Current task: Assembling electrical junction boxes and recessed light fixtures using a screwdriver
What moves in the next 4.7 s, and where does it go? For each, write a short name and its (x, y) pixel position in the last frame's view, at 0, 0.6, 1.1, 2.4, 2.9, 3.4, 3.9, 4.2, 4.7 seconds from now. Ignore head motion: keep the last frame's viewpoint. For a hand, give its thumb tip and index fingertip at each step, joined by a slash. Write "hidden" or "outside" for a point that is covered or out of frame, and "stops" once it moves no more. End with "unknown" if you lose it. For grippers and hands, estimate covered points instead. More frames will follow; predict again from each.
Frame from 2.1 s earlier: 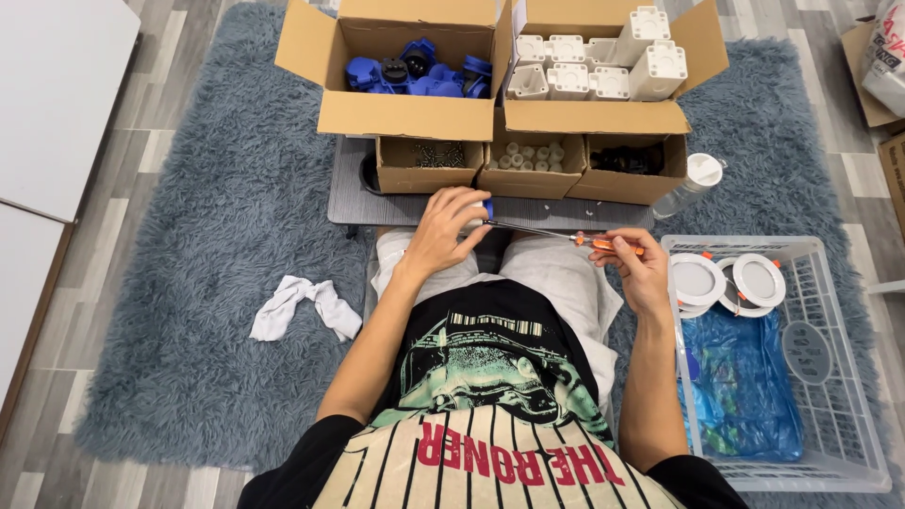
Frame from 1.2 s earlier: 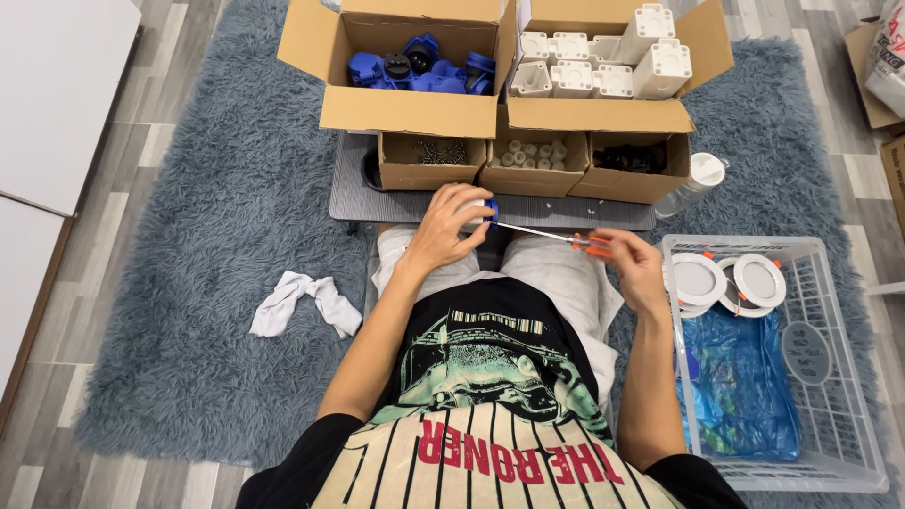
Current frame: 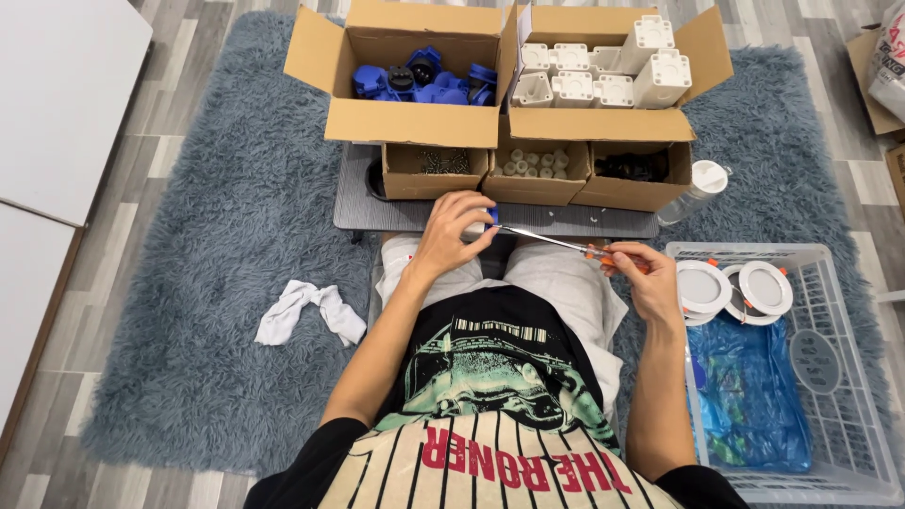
orange-handled screwdriver: (584, 249) (561, 271) (503, 296) stops
blue socket cover with black insert: (492, 216) (497, 223) (495, 226) (482, 216) (477, 234) (496, 273) (454, 244) (431, 241) (413, 243)
left hand: (495, 228)/(495, 221) (457, 183)/(457, 182) (496, 241)/(498, 212) (488, 240)/(497, 206) (486, 256)/(482, 231) (502, 299)/(496, 271) (475, 260)/(451, 239) (451, 257)/(417, 234) (399, 250)/(406, 225)
right hand: (616, 253)/(612, 247) (592, 267)/(586, 261) (528, 308)/(522, 290) (527, 306)/(521, 290) (536, 301)/(530, 285) (513, 264)/(503, 253) (590, 208)/(580, 208) (667, 161)/(661, 151) (534, 299)/(534, 276)

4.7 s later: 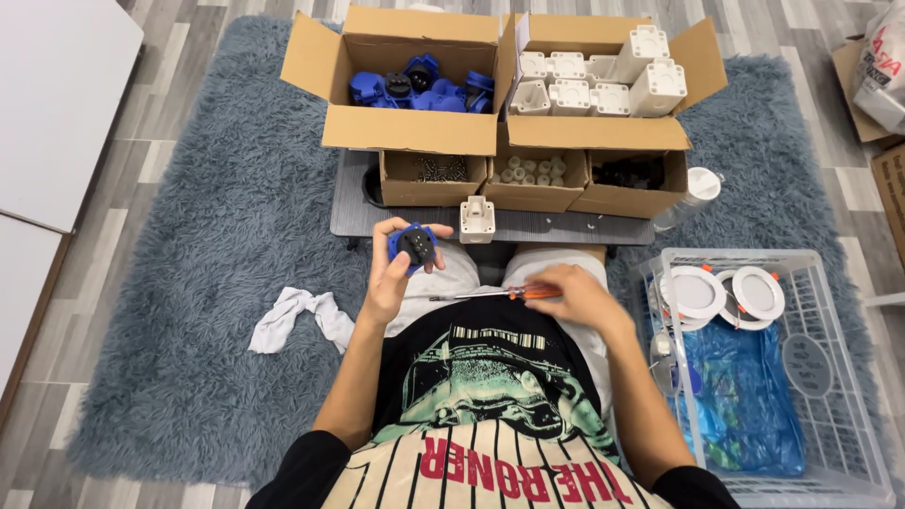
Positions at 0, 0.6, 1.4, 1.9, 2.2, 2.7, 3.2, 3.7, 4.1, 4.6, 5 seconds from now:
orange-handled screwdriver: (508, 293) (536, 289) (514, 283) (507, 292) (494, 297) (490, 300) (490, 308) stops
blue socket cover with black insert: (413, 245) (403, 241) (413, 257) (414, 259) (406, 260) (399, 257) (405, 259) (401, 261) stops
left hand: (400, 251)/(406, 227) (382, 235)/(403, 214) (430, 243)/(428, 244) (429, 244)/(428, 250) (423, 239)/(422, 253) (416, 235)/(414, 249) (425, 243)/(420, 256) (421, 240)/(416, 253) (414, 238)/(409, 252) stops
right hand: (533, 301)/(532, 278) (550, 304)/(545, 286) (532, 300)/(532, 281) (525, 311)/(517, 296) (510, 312)/(503, 295) (504, 318)/(499, 300) (511, 317)/(492, 310) (503, 318)/(485, 312) (497, 328)/(489, 312) stops

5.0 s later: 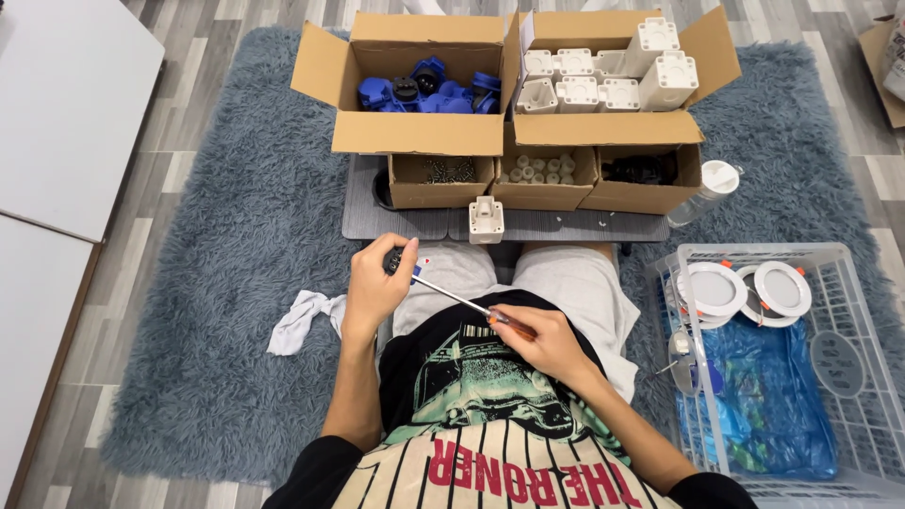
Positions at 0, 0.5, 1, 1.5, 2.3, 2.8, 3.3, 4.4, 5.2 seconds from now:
orange-handled screwdriver: (484, 311) (485, 313) (483, 320) (484, 324) (489, 306) (481, 307) (512, 289) (564, 297) (564, 297)
blue socket cover with black insert: (397, 262) (395, 264) (393, 268) (394, 270) (397, 264) (388, 260) (395, 243) (492, 295) (490, 296)
left hand: (414, 242)/(415, 258) (411, 244)/(412, 260) (411, 244)/(413, 260) (411, 246)/(413, 263) (411, 247)/(412, 262) (407, 242)/(404, 248) (427, 250)/(403, 223) (477, 263)/(503, 275) (482, 269)/(505, 279)
right hand: (497, 329)/(492, 310) (498, 332)/(492, 314) (501, 331)/(487, 323) (503, 330)/(488, 327) (502, 316)/(497, 295) (497, 324)/(492, 304) (528, 302)/(525, 283) (478, 319)/(489, 266) (474, 320)/(492, 270)

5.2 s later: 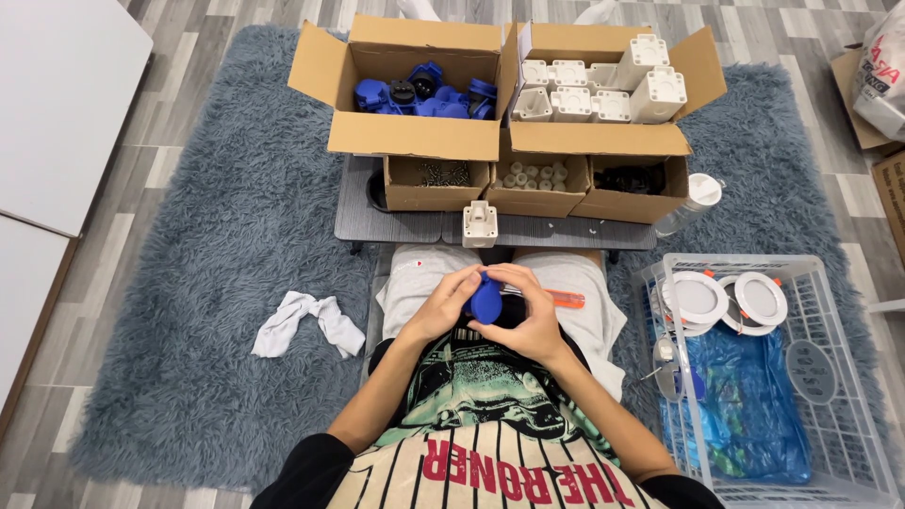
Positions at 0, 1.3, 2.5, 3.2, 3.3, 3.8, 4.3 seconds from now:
blue socket cover with black insert: (485, 298) (485, 274) (483, 281) (479, 277) (477, 273) (435, 80) (461, 113)
left hand: (477, 271)/(500, 282) (494, 294)/(494, 257) (488, 305)/(489, 260) (484, 296)/(487, 262) (484, 297)/(486, 266) (450, 112)/(441, 82) (491, 244)/(476, 198)
right hand: (469, 322)/(488, 273) (483, 303)/(502, 261) (495, 297)/(495, 267) (491, 296)/(492, 275) (493, 295)/(499, 265) (487, 300)/(490, 266) (494, 286)/(499, 261)

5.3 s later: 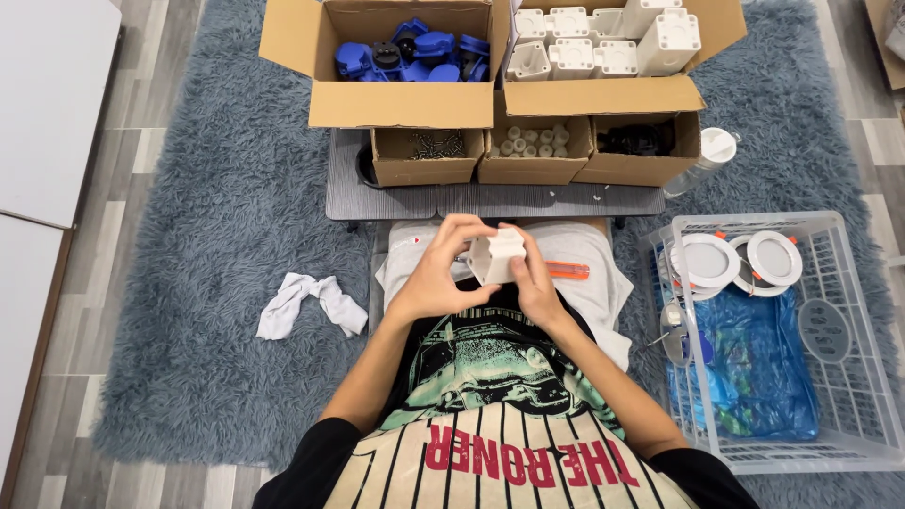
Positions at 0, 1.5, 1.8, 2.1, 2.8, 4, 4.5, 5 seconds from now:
white junction box housing: (496, 256) (485, 257) (491, 260) (492, 254) (492, 252) (625, 43) stops
left hand: (495, 291)/(495, 230) (477, 267)/(479, 228) (489, 283)/(488, 242) (486, 278)/(482, 230) (485, 279)/(486, 233) (480, 283)/(485, 250) (486, 287)/(491, 258) (488, 290)/(493, 262)
right hand: (515, 255)/(506, 224) (490, 285)/(506, 230) (511, 267)/(505, 225) (505, 274)/(507, 229) (500, 271)/(506, 228) (717, 126)/(766, 79) (742, 341)/(785, 336) (688, 324)/(695, 333)

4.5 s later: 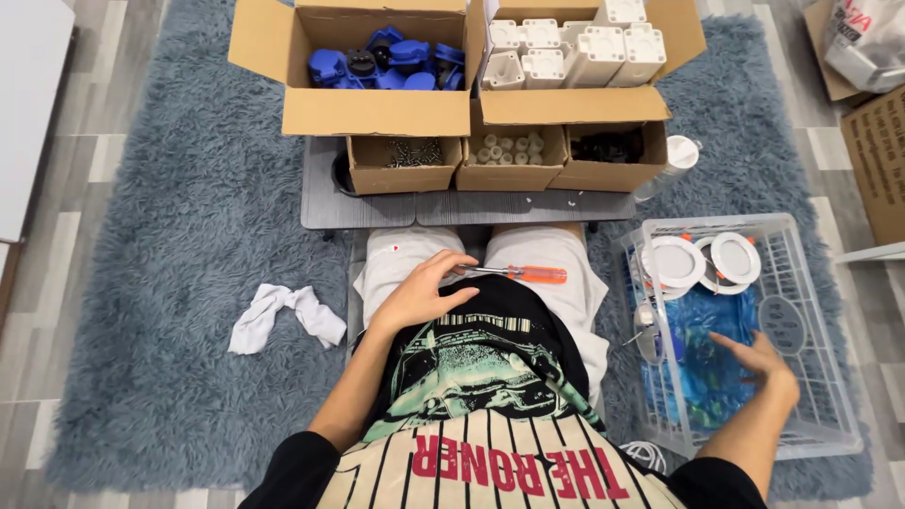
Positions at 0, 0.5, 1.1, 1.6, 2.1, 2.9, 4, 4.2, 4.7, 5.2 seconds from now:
assembled white box with blue cover: (658, 344) (658, 344) (727, 305) (481, 239) (460, 223) stops
left hand: (470, 294)/(474, 266) (472, 297)/(476, 269) (467, 291)/(470, 265) (456, 243)/(458, 216) (451, 216)/(459, 202) (453, 214)/(460, 205) (452, 215)/(458, 206) (459, 210)/(457, 201) (447, 212)/(462, 209) (456, 210)/(453, 203)
right hand: (712, 340)/(751, 334) (662, 325)/(669, 333) (743, 287)/(725, 285) (481, 268)/(481, 217) (452, 239)/(458, 201) stops

